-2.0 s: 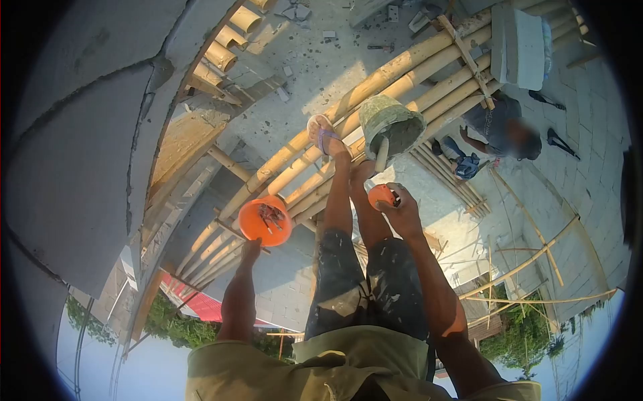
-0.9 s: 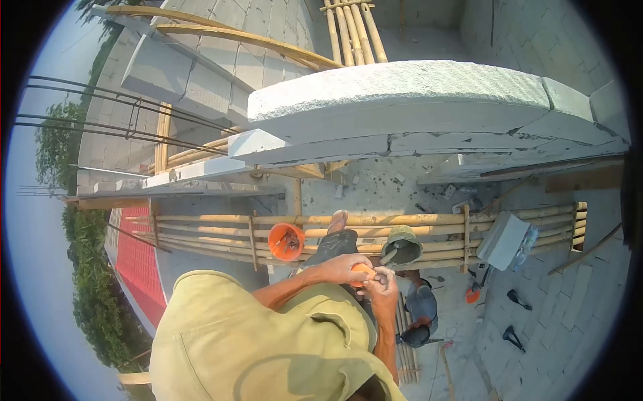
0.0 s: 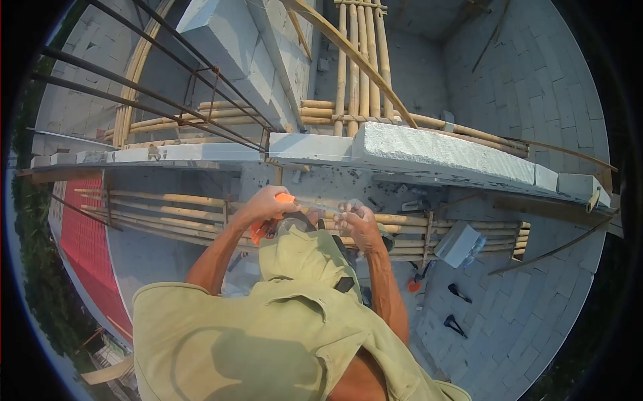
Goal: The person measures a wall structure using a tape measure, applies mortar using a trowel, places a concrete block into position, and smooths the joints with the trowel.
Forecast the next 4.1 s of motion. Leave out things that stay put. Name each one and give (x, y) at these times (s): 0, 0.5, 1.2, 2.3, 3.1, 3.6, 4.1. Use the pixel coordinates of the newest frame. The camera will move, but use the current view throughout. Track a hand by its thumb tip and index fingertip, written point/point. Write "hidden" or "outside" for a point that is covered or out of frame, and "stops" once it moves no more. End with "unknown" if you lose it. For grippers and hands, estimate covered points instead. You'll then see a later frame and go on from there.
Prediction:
orange tape measure: (284, 200) (227, 160) (236, 159) (237, 158) (234, 162) (311, 212) (347, 206)
left hand: (299, 205)/(289, 202) (238, 154)/(225, 163) (244, 154)/(232, 164) (243, 154)/(233, 165) (245, 158)/(236, 168) (322, 224)/(315, 212) (352, 222)/(349, 199)
right hand: (344, 211)/(346, 205) (345, 159)/(347, 158) (349, 161)/(352, 159) (351, 160)/(354, 157) (348, 162)/(352, 161) (338, 216)/(341, 209) (366, 273)/(367, 270)

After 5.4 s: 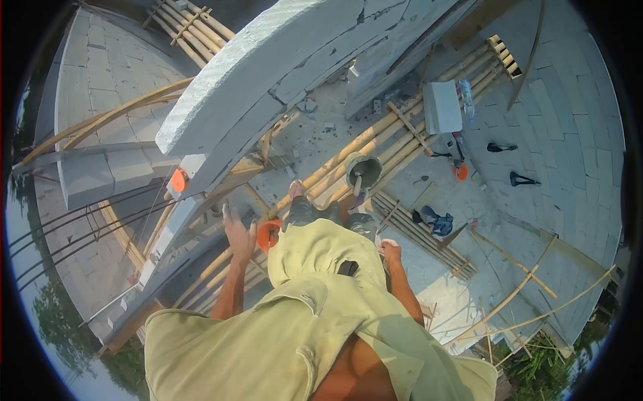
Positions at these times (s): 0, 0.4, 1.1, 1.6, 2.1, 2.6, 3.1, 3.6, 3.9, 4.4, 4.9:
grey-green mortar bucket: (363, 170) (363, 170) (363, 170) (358, 171) (361, 164) (374, 147) (393, 137) (387, 132) (382, 122) (332, 125) (345, 128)
trowel with wooden handle: (358, 184) (358, 184) (358, 184) (362, 176) (359, 174) (369, 172) (405, 169) (412, 166) (450, 153) (380, 90) (388, 98)
left hand: (254, 219)/(236, 205) (289, 231)/(280, 222) (350, 174)/(346, 169) (359, 165)/(354, 164) (362, 149)/(348, 150) (379, 140)/(356, 145) (402, 150)/(377, 156) (368, 130)/(350, 147) (326, 112)/(312, 133) (253, 142)/(256, 161) (185, 175)/(161, 181)
right hand: (381, 240)/(379, 239) (387, 220)/(385, 219) (359, 185)/(362, 187) (361, 181)/(367, 177) (361, 188)/(366, 181) (379, 187)/(380, 179) (396, 184)/(401, 176) (412, 176)/(419, 165) (445, 169)/(453, 142) (365, 108)/(363, 100) (368, 122)/(367, 114)

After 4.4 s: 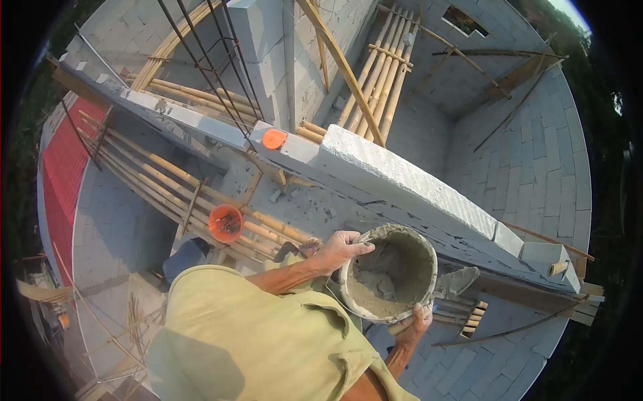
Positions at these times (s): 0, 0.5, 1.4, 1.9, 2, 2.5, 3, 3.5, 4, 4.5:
orange tape measure: (274, 139) (278, 138) (420, 186) stops
grey-green mortar bucket: (388, 273) (384, 276) (410, 290) (415, 291) (410, 289) (351, 280) (335, 280) (346, 294) (347, 291) (337, 282)
trowel with wooden handle: (430, 299) (425, 303) (440, 318) (448, 315) (446, 308) (397, 276) (374, 280) (365, 268) (362, 287) (369, 264)
left hand: (373, 244)/(357, 250) (284, 146)/(271, 121) (436, 204)/(445, 180) (432, 231)/(438, 203) (415, 255)/(411, 230) (319, 286)/(317, 284) (316, 300)/(314, 301) (347, 302)/(335, 303) (346, 297)/(335, 302) (341, 300)/(333, 306)
right hand: (420, 301)/(420, 293) (409, 303)/(410, 296) (429, 319)/(428, 319) (436, 316)/(433, 315) (436, 310)/(433, 309) (385, 291)/(381, 282) (377, 286)/(380, 270) (368, 282)/(366, 275) (374, 293)/(372, 288) (370, 275)/(374, 268)

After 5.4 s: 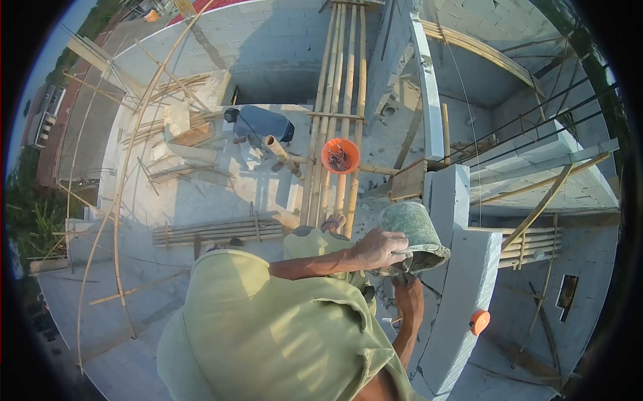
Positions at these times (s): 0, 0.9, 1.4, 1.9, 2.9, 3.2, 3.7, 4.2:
grey-green mortar bucket: (410, 241) (385, 179) (365, 196) (352, 213) (359, 218) (349, 214) (305, 204) (297, 220)
trowel with wooden handle: (406, 275) (394, 231) (381, 221) (371, 222) (373, 228) (365, 223) (304, 241) (304, 241)
left hand: (403, 256)/(397, 248) (380, 162)/(367, 170) (348, 186)/(337, 191) (330, 210)/(326, 213) (338, 216)/(334, 218) (323, 213)/(323, 212) (286, 219)/(285, 215) (279, 231)/(277, 231)
right hand: (398, 273)/(404, 272) (397, 229)/(387, 236) (378, 233)/(373, 237) (369, 238)/(376, 228) (379, 246)/(387, 242) (380, 237)/(383, 237) (388, 265)/(388, 268) (382, 288)/(381, 289)

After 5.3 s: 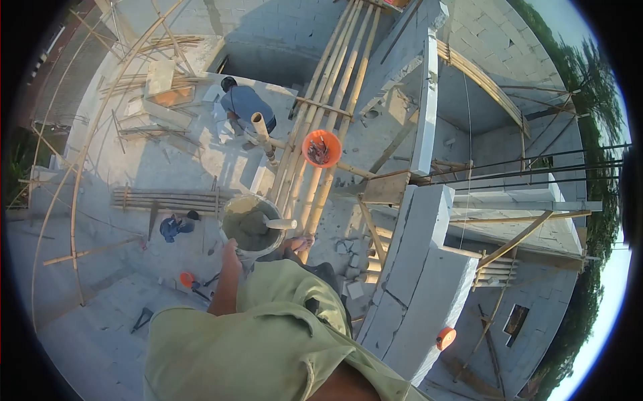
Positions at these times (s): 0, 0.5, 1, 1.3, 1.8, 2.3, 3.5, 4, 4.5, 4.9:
grey-green mortar bucket: (252, 226) (255, 239) (260, 231) (278, 214) (297, 194) (303, 197) stops
left hand: (231, 238)/(233, 240) (234, 248)/(232, 248) (238, 243)/(235, 240) (259, 218)/(258, 216) (281, 198)/(281, 197) (289, 190)/(289, 189) (290, 192)/(288, 189) (284, 188)/(279, 186) (277, 189)/(273, 184) (279, 191)/(275, 186)
right hand: (349, 352)/(349, 350) (339, 373)/(338, 370) (345, 354)/(345, 352) (312, 258)/(313, 258) (265, 199)/(265, 197) (268, 191)/(271, 189) (286, 202)/(289, 197) (289, 199)/(291, 195) (287, 200)/(289, 194) (286, 204)/(288, 199)

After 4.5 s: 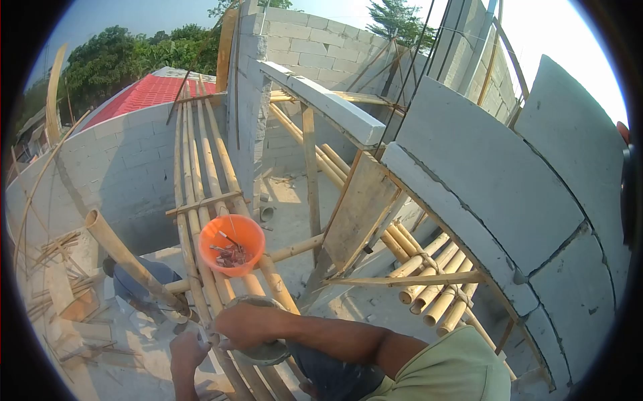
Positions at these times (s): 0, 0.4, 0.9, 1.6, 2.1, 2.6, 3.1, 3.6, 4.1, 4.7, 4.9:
left hand: (209, 343)/(198, 338) (215, 345)/(204, 341) (209, 346)/(200, 341) (210, 346)/(202, 339) (216, 350)/(206, 342) (217, 351)/(208, 343) stops
right hand: (226, 344)/(222, 332) (231, 354)/(226, 343) (233, 369)/(223, 356) (233, 380)/(215, 363) (239, 380)/(224, 371) (240, 382)/(227, 370) (243, 379)/(232, 371) (245, 379)/(229, 372) (243, 383)/(233, 375) (247, 387)/(234, 379) (248, 386)/(236, 380)

